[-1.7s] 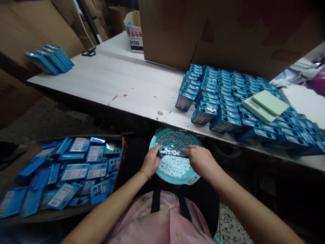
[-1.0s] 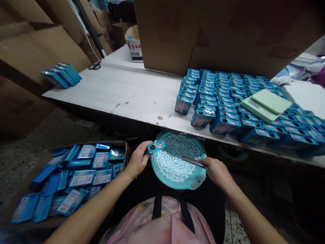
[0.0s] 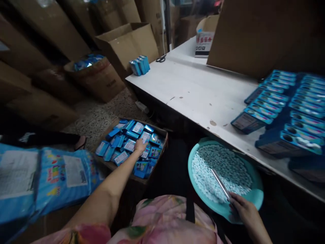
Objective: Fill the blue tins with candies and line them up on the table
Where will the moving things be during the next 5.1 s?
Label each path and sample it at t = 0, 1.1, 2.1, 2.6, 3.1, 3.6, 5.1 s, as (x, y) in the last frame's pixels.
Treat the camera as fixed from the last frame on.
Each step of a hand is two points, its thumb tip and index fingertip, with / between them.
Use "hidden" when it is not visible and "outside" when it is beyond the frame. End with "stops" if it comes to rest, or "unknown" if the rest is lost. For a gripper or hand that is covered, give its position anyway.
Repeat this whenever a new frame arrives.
metal scoop: (221, 184) (224, 181) (230, 177) (234, 174) (235, 174) (218, 169) (224, 172)
blue candy tin: hidden (153, 160) (172, 160) (203, 159) (210, 164) (196, 155) (203, 156)
left hand: (150, 142)/(146, 136) (151, 156)/(152, 148) (170, 171)/(173, 157) (199, 163)/(199, 153) (203, 166)/(209, 159) (194, 160)/(192, 152) (196, 160)/(199, 151)

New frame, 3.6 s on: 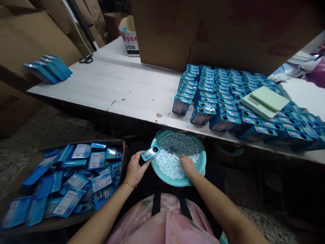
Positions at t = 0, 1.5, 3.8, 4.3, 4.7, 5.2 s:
metal scoop: (175, 155) (179, 154) (176, 161) (176, 156) (186, 156) (186, 162)
blue candy tin: (150, 153) (155, 151) (152, 155) (160, 156) (160, 156) (144, 136)
left hand: (149, 160)/(146, 152) (151, 158)/(150, 149) (151, 160)/(149, 152) (155, 161)/(157, 152) (148, 163)/(156, 151) (147, 144)/(140, 135)
right hand: (184, 160)/(180, 160) (187, 158)/(183, 158) (186, 164)/(182, 162) (192, 157)/(187, 159) (200, 159)/(191, 157) (197, 165)/(190, 163)

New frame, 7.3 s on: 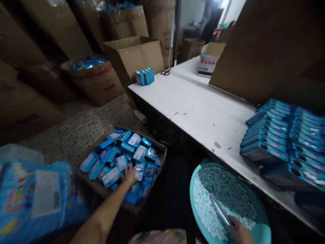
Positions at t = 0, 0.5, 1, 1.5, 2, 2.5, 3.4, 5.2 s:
metal scoop: (221, 211) (221, 209) (222, 206) (222, 211) (240, 200) (241, 194) (218, 200) (213, 203)
blue candy tin: (138, 173) (146, 173) (163, 172) (171, 199) (176, 220) (180, 219) (209, 191) (219, 185)
right hand: (231, 226)/(226, 220) (221, 189)/(218, 186) (230, 222)/(225, 216) (231, 222)/(225, 208) (251, 219)/(244, 208) (244, 208)/(240, 207) (229, 214)/(219, 205) (225, 217)/(216, 207)

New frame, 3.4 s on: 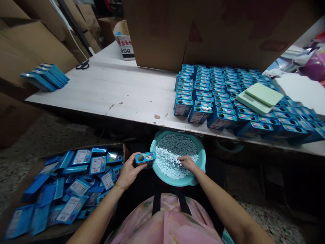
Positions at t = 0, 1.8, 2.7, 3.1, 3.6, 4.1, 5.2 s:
metal scoop: (174, 159) (170, 164) (177, 153) (180, 154) (174, 160) (173, 156) (173, 166)
blue candy tin: (145, 159) (154, 150) (165, 152) (158, 150) (156, 149) (164, 153) (157, 150)
left hand: (145, 164)/(142, 155) (155, 155)/(151, 147) (164, 157)/(165, 148) (157, 156)/(154, 147) (156, 154)/(153, 147) (162, 158)/(163, 149) (157, 155)/(153, 148)
right hand: (182, 162)/(176, 161) (179, 167)/(174, 164) (188, 153)/(183, 155) (189, 157)/(184, 157) (186, 165)/(180, 164) (186, 157)/(184, 160) (178, 167)/(173, 166)

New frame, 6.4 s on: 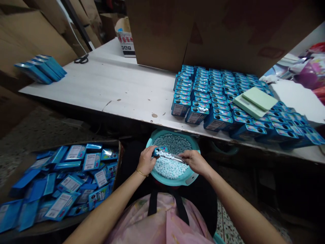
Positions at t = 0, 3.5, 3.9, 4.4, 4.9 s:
metal scoop: (172, 157) (170, 166) (177, 155) (176, 154) (181, 150)
blue candy tin: (160, 152) (180, 112) stops
blue candy tin: hidden (128, 188) (154, 154) (167, 153) (159, 149)
left hand: (157, 156)/(158, 147) (123, 191)/(131, 175) (152, 159)/(150, 149) (165, 156)/(167, 149) (158, 154)/(156, 145)
right hand: (184, 160)/(177, 160) (175, 168)/(170, 168) (188, 162)/(181, 159) (188, 153)/(182, 154) (189, 153)/(184, 153)

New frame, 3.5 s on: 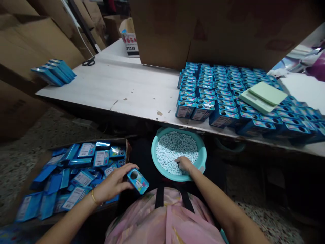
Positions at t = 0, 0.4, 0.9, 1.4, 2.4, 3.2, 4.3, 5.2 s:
metal scoop: (175, 162) (183, 151) (182, 149) (186, 146) (178, 148) (173, 154) (176, 149) (173, 161)
blue candy tin: (138, 181) (160, 149) (173, 148) (165, 145) (167, 145) (160, 144) (170, 148) (160, 144)
left hand: (133, 183)/(139, 169) (159, 154)/(157, 145) (171, 152)/(172, 145) (164, 149)/(162, 142) (166, 149)/(166, 141) (160, 149)/(158, 141) (167, 152)/(168, 144) (160, 149)/(157, 142)
right hand: (181, 164)/(176, 164) (193, 158)/(187, 155) (193, 148)/(188, 149) (194, 149)/(189, 149) (189, 150)/(184, 152) (181, 159)/(178, 158) (189, 150)/(185, 153) (184, 164)/(179, 163)

